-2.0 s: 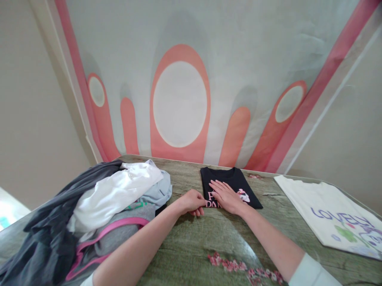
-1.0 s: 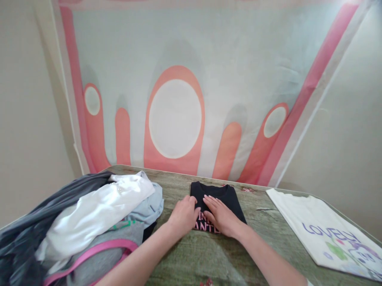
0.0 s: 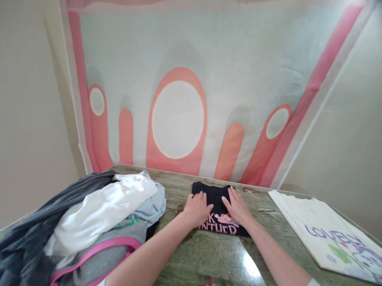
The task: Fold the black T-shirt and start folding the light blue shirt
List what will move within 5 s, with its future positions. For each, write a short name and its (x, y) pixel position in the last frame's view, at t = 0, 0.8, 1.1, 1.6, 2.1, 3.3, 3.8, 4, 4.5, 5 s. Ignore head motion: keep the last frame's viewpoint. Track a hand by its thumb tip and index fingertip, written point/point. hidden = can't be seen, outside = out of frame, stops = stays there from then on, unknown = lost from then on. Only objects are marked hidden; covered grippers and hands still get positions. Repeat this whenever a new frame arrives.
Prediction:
black Pink Panther T-shirt: (217, 207) (217, 206) (217, 206) (218, 207) (224, 210) (359, 230) (349, 236) (360, 245) stops
left hand: (214, 206)/(207, 195) (198, 199)/(193, 189) (207, 217)/(203, 203) (199, 195)/(189, 190) (204, 203)/(201, 205) (324, 248)/(314, 229) (304, 270)/(306, 265) (254, 264)/(255, 254) (148, 206)/(149, 187) (139, 187)/(149, 180)
right hand: (223, 199)/(228, 190) (238, 198)/(242, 192) (233, 215)/(233, 202) (246, 208)/(247, 200) (241, 212)/(244, 216) (374, 243)/(371, 239) (349, 239)/(343, 230) (284, 227)/(280, 220) (206, 227)/(198, 222) (207, 230)/(199, 225)

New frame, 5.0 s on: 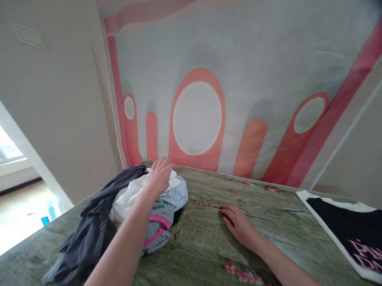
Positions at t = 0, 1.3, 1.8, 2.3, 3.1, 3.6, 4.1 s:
light blue shirt: (177, 193) (219, 158) (252, 186) (283, 213) (258, 212) (252, 219) (245, 214)
left hand: (167, 177)/(175, 171) (200, 113)/(198, 119) (236, 194)/(238, 184) (240, 193)/(241, 193) (221, 167)/(214, 160) (249, 191)/(248, 194) (233, 177)/(235, 173)
right hand: (226, 218)/(219, 213) (228, 209)/(232, 193) unknown

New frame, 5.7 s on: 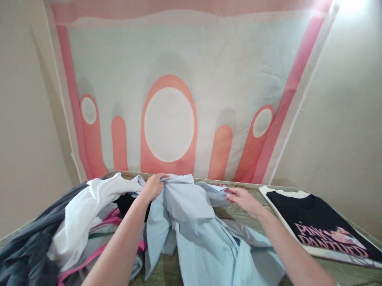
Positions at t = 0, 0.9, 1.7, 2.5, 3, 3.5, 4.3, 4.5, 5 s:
light blue shirt: (202, 229) (214, 231) (208, 227) (213, 230) (222, 231) (211, 229) (209, 236) (207, 234) (207, 228)
right hand: (227, 197)/(223, 193) (231, 204)/(231, 205) (248, 218)/(246, 217) (242, 204)/(243, 196) (292, 251)/(265, 226) unknown

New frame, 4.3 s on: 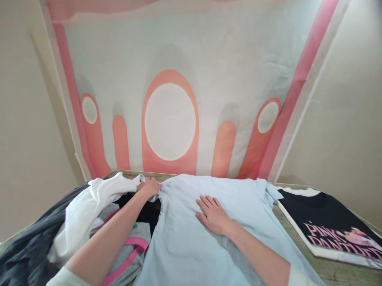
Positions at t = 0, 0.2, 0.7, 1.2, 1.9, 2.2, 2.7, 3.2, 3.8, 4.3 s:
light blue shirt: (213, 235) (210, 234) (210, 227) (215, 231) (214, 233) (214, 233) (210, 221) (210, 221) (199, 219) (212, 231)
left hand: (160, 184)/(154, 180) (156, 186)/(154, 184) (175, 194)/(178, 188) (194, 224)/(194, 207) (231, 217)/(225, 206) (235, 210)/(230, 197) (256, 219)/(244, 204) (269, 227)/(257, 206) (262, 253)/(264, 253) (222, 206)/(221, 199)

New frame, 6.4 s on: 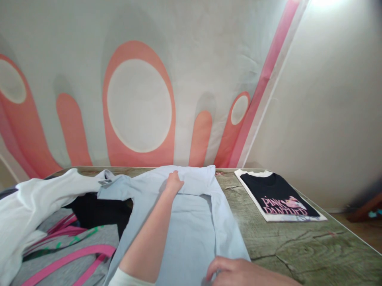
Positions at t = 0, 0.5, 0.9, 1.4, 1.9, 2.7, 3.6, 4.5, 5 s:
light blue shirt: (179, 224) (181, 225) (181, 225) (179, 218) (184, 216) (192, 213) (188, 213) (187, 212) (182, 215)
left hand: (182, 182)/(177, 172) (186, 179)/(185, 169) (183, 182)/(187, 175) (182, 184)/(183, 177) (201, 175)/(197, 168) (208, 169)/(205, 169) (204, 167)/(202, 166) (200, 166)/(197, 160) (175, 179)/(172, 173)

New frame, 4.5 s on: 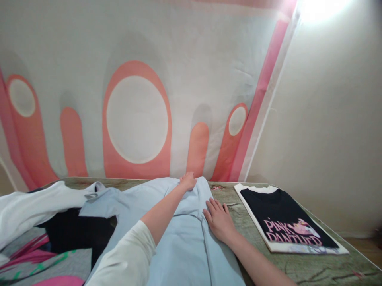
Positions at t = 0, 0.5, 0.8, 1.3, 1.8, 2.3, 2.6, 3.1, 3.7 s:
light blue shirt: (179, 234) (172, 237) (173, 235) (172, 237) (174, 236) stops
left hand: (196, 179)/(194, 173) (169, 194)/(166, 187) (175, 191)/(168, 184) (174, 189)/(173, 180) (172, 195)/(174, 186) (173, 196)/(175, 185) (172, 195)/(173, 183) (171, 196)/(173, 186) (168, 200)/(173, 189)
right hand: (206, 211)/(206, 202) (214, 205)/(212, 201) (210, 186)/(211, 185) unknown

